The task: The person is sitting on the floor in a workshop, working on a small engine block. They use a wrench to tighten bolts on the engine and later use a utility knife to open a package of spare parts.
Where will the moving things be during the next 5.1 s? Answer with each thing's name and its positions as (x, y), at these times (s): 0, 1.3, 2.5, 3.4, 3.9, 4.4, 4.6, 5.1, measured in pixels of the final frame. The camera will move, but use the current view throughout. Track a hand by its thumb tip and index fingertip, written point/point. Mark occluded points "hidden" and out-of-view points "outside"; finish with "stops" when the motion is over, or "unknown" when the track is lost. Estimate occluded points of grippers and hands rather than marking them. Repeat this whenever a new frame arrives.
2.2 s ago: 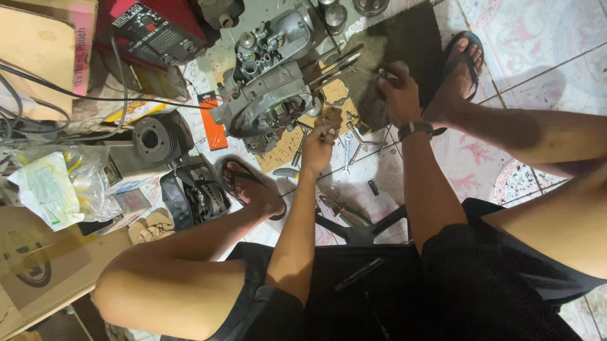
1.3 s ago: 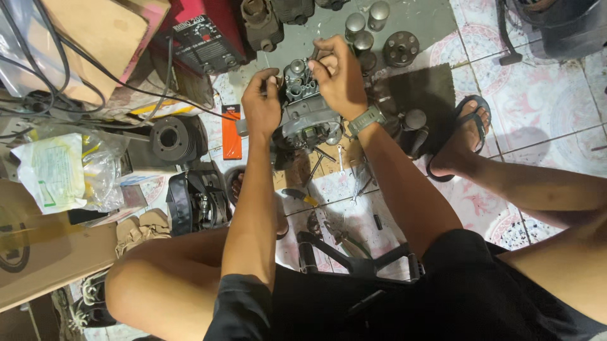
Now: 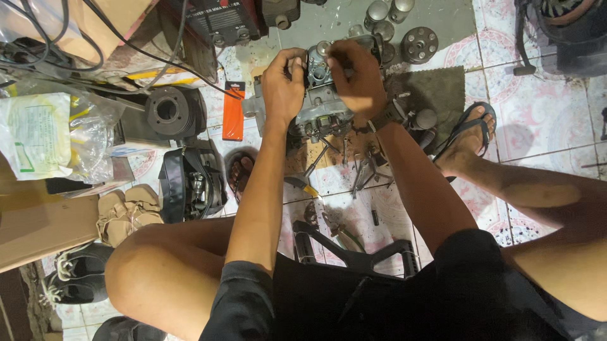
right hand: (332, 58)/(328, 53) (325, 58)/(325, 54) (332, 58)/(325, 52) (329, 59)/(327, 58) (332, 59)/(323, 54) (330, 59)/(331, 63) (325, 57)/(337, 66) (326, 60)/(331, 61)

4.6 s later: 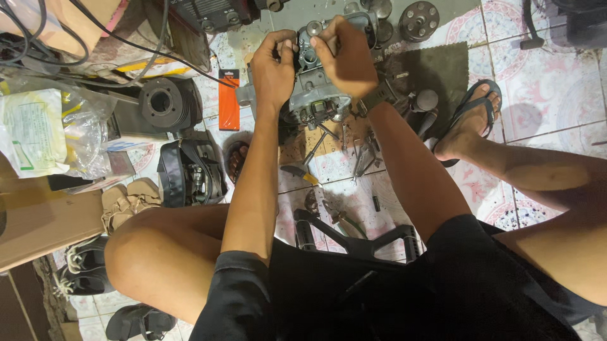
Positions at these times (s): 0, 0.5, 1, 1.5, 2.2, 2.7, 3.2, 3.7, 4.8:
Y-shaped socket wrench: (375, 157) (375, 157) (375, 157) (375, 157) (375, 157) (375, 157) (375, 157) (375, 157) (396, 163)
left hand: (287, 44)/(295, 37) (287, 44)/(295, 37) (287, 44)/(295, 35) (286, 43)/(294, 36) (287, 43)/(296, 37) (289, 44)/(297, 37) (287, 46)/(295, 38) (289, 42)/(295, 37) (234, 94)/(240, 95)
right hand: (314, 37)/(327, 46) (314, 40)/(320, 42) (316, 41)/(314, 35) (322, 37)/(312, 34) (346, 29)/(341, 25) (328, 41)/(333, 37) (331, 40)/(334, 47) (344, 27)/(350, 52) (379, 170)/(379, 165)

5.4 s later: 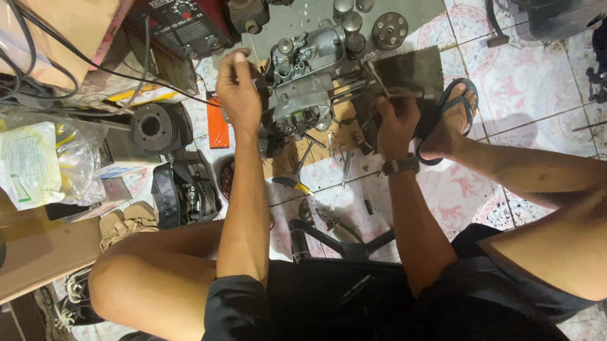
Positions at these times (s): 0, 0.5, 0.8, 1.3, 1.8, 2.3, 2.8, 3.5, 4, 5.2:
Y-shaped socket wrench: (388, 97) (342, 20) (305, 8) (296, 13) (291, 7) outside outside outside (283, 1) (282, 23)
left hand: (241, 58)/(250, 54) (259, 26)/(266, 20) (266, 15)/outside (278, 15)/outside (277, 8)/(274, 7) outside (270, 14)/outside (260, 15)/(269, 5) (278, 20)/outside (265, 20)/(265, 22)
right hand: (381, 99)/(386, 95) (348, 34)/(344, 27) (311, 27)/(309, 18) (299, 27)/(296, 25) (296, 28)/(298, 18) (307, 12)/outside (301, 24)/(305, 13) (318, 12)/(312, 9) (296, 24)/(293, 18) (290, 46)/(296, 36)

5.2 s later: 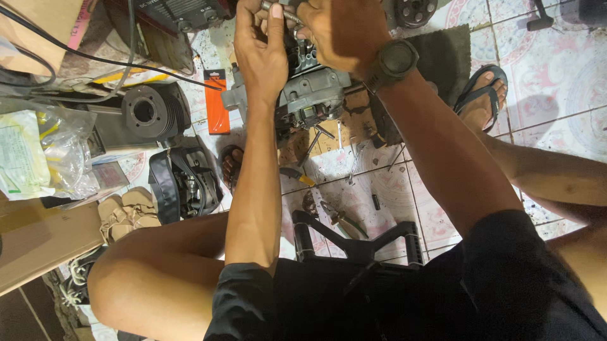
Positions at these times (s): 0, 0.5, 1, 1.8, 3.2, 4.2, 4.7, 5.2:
Y-shaped socket wrench: (299, 19) (291, 24) hidden hidden (302, 23) (223, 119) (195, 154) (237, 158)
left hand: (275, 6)/(274, 7) (283, 32)/(276, 39) (278, 35)/(262, 59) (269, 24)/(288, 32) outside/(306, 18) unknown

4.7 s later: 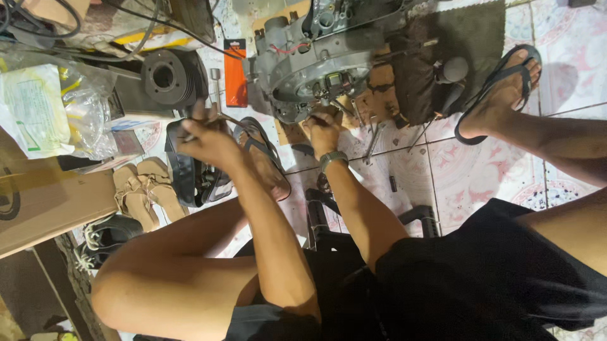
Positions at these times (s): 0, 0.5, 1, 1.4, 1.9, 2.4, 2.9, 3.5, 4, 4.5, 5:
Y-shaped socket wrench: (217, 114) (257, 126) (257, 127) (261, 129) (264, 132) (264, 135) (268, 127) (276, 128) (278, 131) (279, 130) (285, 129)
short steel bar: (343, 110) (343, 110) (343, 110) (343, 110) (343, 110) (343, 110) (343, 110) (343, 110) (345, 105) (323, 123) (317, 129)
left hand: (185, 120)/(184, 123) (229, 127)/(227, 133) (233, 132)/(232, 136) (235, 139)/(233, 145) (242, 135)/(239, 142) (242, 136)/(239, 145) (251, 128)/(243, 140) (260, 128)/(256, 139) (268, 126)/(254, 138) (279, 131)/(268, 134) (310, 129)/(311, 130)
right hand: (311, 119)/(314, 114) (303, 122)/(307, 120) (305, 119)/(304, 120) (306, 119)/(302, 121) (307, 121)/(304, 121) (307, 122)/(304, 122) (309, 121)/(306, 122) (308, 123)/(307, 123) (330, 119)/(328, 116) (327, 147)/(330, 147) (311, 147)/(315, 144)

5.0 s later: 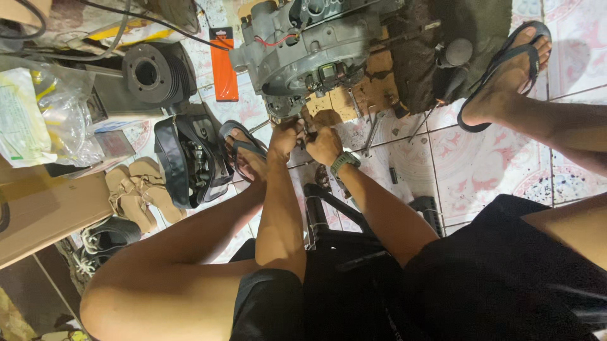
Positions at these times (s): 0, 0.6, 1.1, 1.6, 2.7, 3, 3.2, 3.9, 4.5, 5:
Y-shaped socket wrench: (276, 121) (279, 119) hidden hidden (273, 132) (310, 143) (349, 111) outside outside outside
dark socket rod: (305, 126) (305, 128) (305, 132) (306, 134) (336, 111) (349, 117) stops
short steel bar: (309, 119) hidden hidden hidden (341, 109) (368, 130) stops
left hand: (302, 119)/(304, 121) (304, 118)/(301, 120) (305, 117)/(301, 119) (305, 128)/(301, 125) (282, 126)/(285, 125) (324, 138)/(318, 139) (346, 113)/(355, 117) outside outside outside
right hand: (304, 139)/(308, 135) (308, 139)/(311, 140) (302, 135)/(304, 131) (304, 131)/(303, 140) (345, 116)/(347, 106) (386, 74)/(384, 72) (402, 53)/(396, 42) (371, 4)/outside outside outside

